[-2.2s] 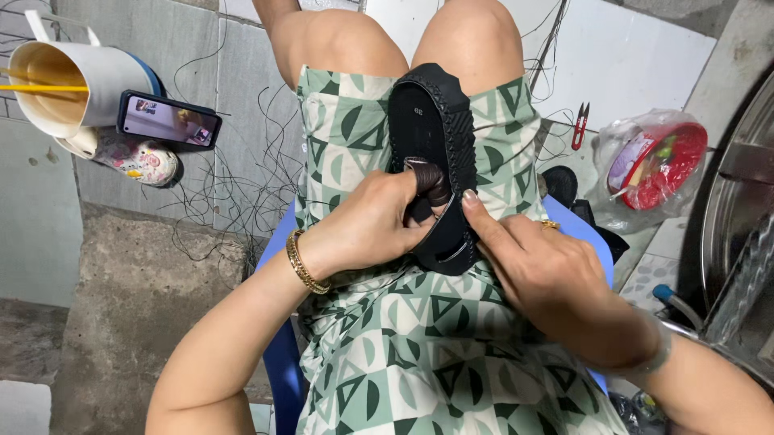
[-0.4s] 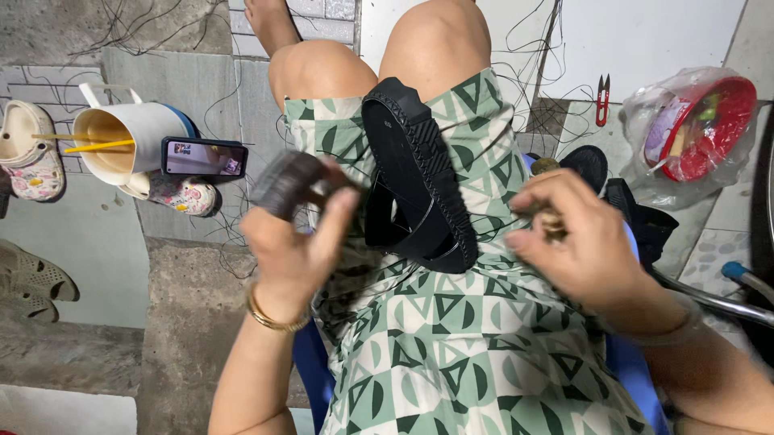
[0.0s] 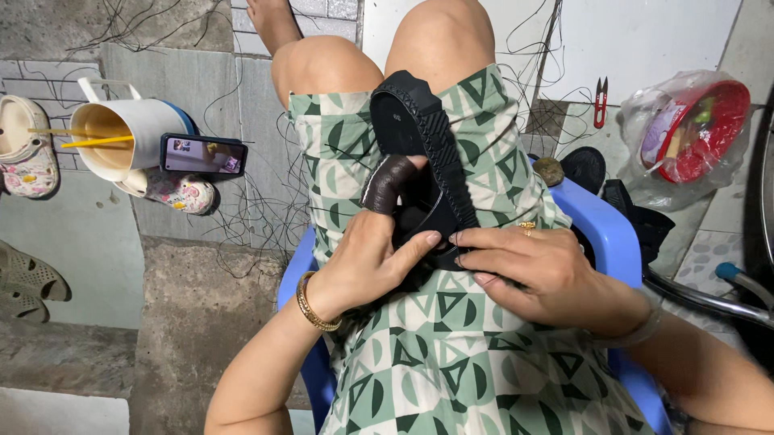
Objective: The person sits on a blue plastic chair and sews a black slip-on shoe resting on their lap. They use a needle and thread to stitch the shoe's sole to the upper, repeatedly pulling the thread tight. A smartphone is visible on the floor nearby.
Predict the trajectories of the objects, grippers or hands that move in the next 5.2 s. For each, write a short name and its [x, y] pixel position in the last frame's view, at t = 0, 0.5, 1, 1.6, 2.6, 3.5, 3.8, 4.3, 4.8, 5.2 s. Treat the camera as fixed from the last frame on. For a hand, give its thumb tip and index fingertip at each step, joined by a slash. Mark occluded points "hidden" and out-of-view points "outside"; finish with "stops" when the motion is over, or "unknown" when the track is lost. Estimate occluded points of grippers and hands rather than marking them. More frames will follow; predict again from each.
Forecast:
black slip-on sandal: [422, 169] [422, 173] [425, 173] [420, 172] [427, 178] [436, 180] [436, 180] [434, 181] [434, 185] [430, 178]
wooden-handled stitching awl: [562, 238] [572, 264] [552, 237] [531, 209] [643, 197] [571, 227] [549, 235] [525, 231] [490, 236] [493, 234]
black sewing thread: [460, 268] [456, 285] [465, 249] [475, 207] [379, 199] hidden hidden hidden [426, 220] [480, 241]
left hand: [435, 228]/[422, 167] [425, 222]/[410, 146] [407, 214]/[397, 194] [323, 154]/[311, 169] [435, 270]/[415, 228] [439, 247]/[431, 210] [435, 246]/[433, 215] [457, 252]/[455, 228] [395, 216]/[395, 216] [406, 218]/[394, 227]
right hand: [476, 270]/[463, 264] [468, 271]/[444, 252] [728, 130]/[722, 109] [486, 206]/[482, 207] [666, 108]/[684, 80] [538, 254]/[503, 217] [538, 255]/[493, 222] [524, 263]/[482, 222] [493, 252]/[484, 218] [489, 246]/[480, 206]

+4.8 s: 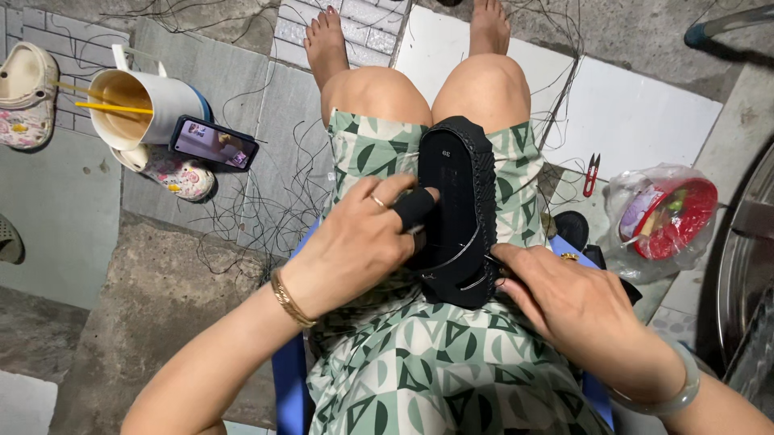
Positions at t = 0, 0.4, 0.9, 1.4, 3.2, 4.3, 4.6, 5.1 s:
wooden-handled stitching awl: [501, 268] [504, 267] [533, 273] hidden hidden hidden hidden [549, 256]
black sewing thread: [450, 242] [494, 270] [522, 262] [549, 254] [550, 249] [393, 192] [390, 193] hidden
left hand: [422, 232]/[420, 232] [427, 237]/[414, 243] [451, 251]/[463, 213] [448, 251]/[469, 214] [303, 181]/[304, 178] [470, 267]/[430, 269] [467, 267]/[435, 272] [509, 305]/[497, 265]
right hand: [502, 284]/[498, 250] [498, 277]/[495, 240] [546, 273]/[499, 247] [655, 314]/[642, 253] [695, 249]/[685, 222] [540, 289]/[509, 252] [538, 281]/[508, 249] [552, 275]/[507, 249]

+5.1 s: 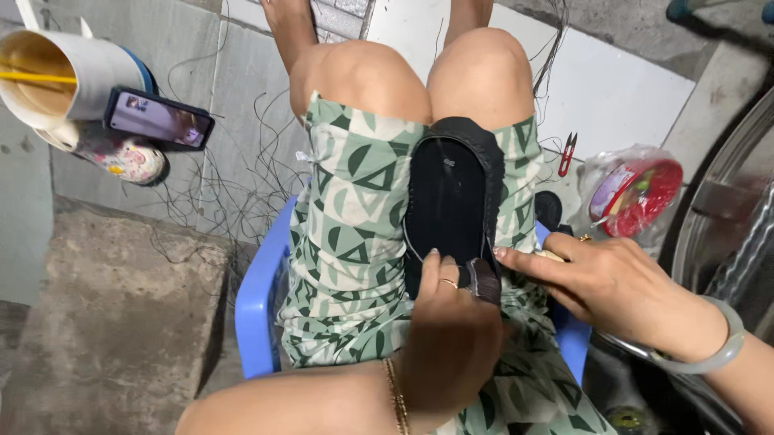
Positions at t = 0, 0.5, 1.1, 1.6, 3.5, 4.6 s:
black slip-on sandal: [453, 211] [466, 204] [463, 196] [469, 191] [443, 203] [443, 203]
wooden-handled stitching awl: [547, 256] [530, 248] [538, 253] hidden hidden [563, 246]
black sewing thread: hidden hidden hidden hidden [375, 216] [532, 244]
left hand: [506, 312]/[493, 268] [511, 312]/[490, 314] [438, 334]/[432, 322] [434, 244]/[443, 245] [212, 180]/[199, 176] [333, 180]/[310, 142]
right hand: [548, 275]/[503, 249] [527, 262]/[518, 257] [532, 264]/[507, 243] [513, 264]/[514, 232] [744, 186]/[755, 163] [548, 256]/[556, 234]

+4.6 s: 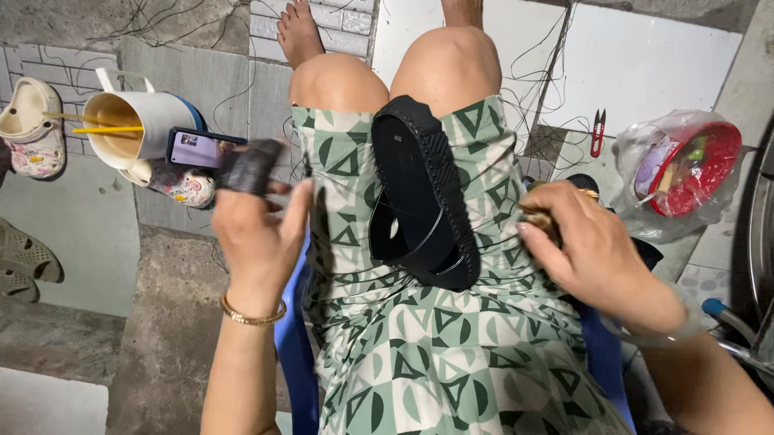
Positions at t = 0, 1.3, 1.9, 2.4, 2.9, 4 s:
black slip-on sandal: [423, 193] [434, 183] [427, 179] [469, 180] [436, 178] [418, 182]
wooden-handled stitching awl: [538, 219] [480, 233] [472, 231] [580, 255] hidden hidden
black sewing thread: [496, 217] [413, 209] [452, 240] [480, 262] hidden [346, 177]
left hand: [306, 178]/[280, 148] [389, 203]/[397, 209] [410, 213]/[416, 188] [451, 222]/[424, 216] [435, 218]/[436, 203] [279, 160]/[273, 146]
right hand: [524, 230]/[530, 207] [479, 240]/[485, 226] [466, 242]/[470, 204] [585, 285]/[530, 237] [587, 288]/[547, 242] unknown

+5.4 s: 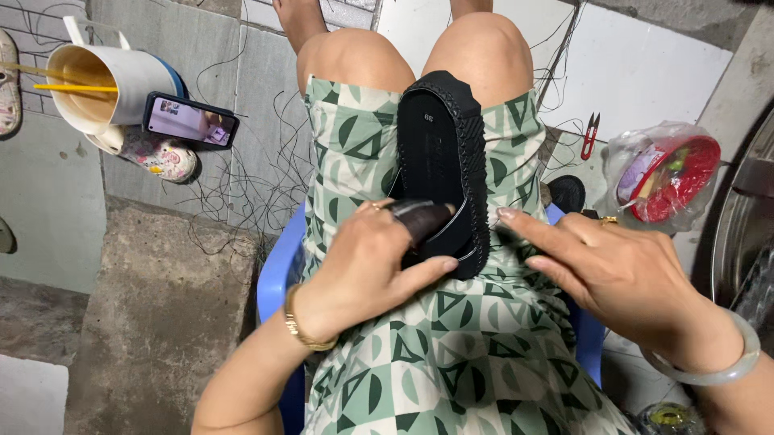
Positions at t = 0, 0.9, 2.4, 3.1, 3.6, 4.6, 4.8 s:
black slip-on sandal: [441, 174] [452, 182] [476, 177] [489, 177] [463, 163] [447, 177] [447, 177]
wooden-handled stitching awl: hidden hidden hidden [530, 241] [556, 223] [610, 186] [596, 181]
black sewing thread: hidden hidden hidden hidden hidden [544, 202] [415, 189]
left hand: [447, 258]/[432, 219] [497, 285]/[463, 281] [447, 246]/[407, 251] [433, 230]/[439, 241] [435, 222]/[433, 214] [422, 191]/[399, 191] [307, 136]/[294, 146]
right hand: [540, 258]/[515, 214] [532, 241]/[504, 219] [526, 250]/[521, 209] [522, 253]/[525, 207] [581, 243]/[542, 204] [575, 177]/[577, 184] [589, 160]/[589, 176]

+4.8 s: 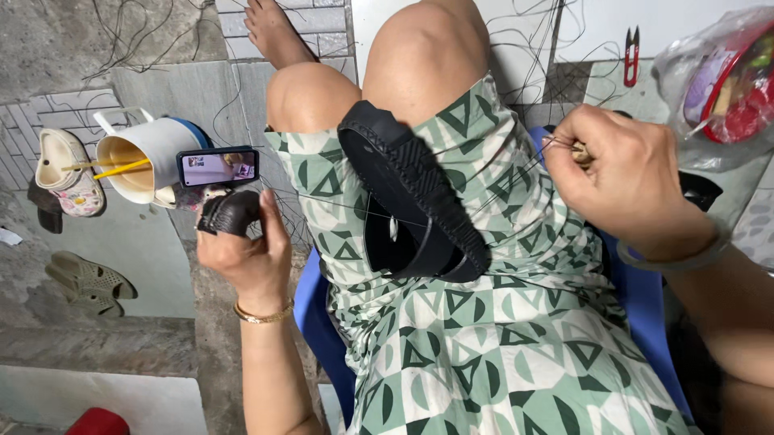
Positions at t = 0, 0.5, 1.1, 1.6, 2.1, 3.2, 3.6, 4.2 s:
black slip-on sandal: [414, 193] [414, 193] [414, 193] [414, 193] [414, 193] [405, 192] [402, 196] [378, 202]
wooden-handled stitching awl: [580, 153] hidden hidden hidden hidden [463, 241] [474, 243] hidden
black sewing thread: [375, 214] [497, 150] [543, 151] [474, 231] [348, 217] [379, 242] hidden hidden
left hand: [264, 190]/[257, 201] [233, 201]/[254, 218] [238, 215]/[256, 237] [253, 138]/[252, 160] [245, 226]/[241, 213] [356, 237]/[355, 248] [381, 256]/[389, 244] [401, 236]/[399, 214]
right hand: [568, 131]/[571, 149] [540, 64]/[552, 65] [664, 82]/[668, 24] [464, 223]/[490, 233] [542, 221]/[518, 195] [459, 253]/[474, 236] [472, 255]/[464, 212] [591, 293]/[525, 235]

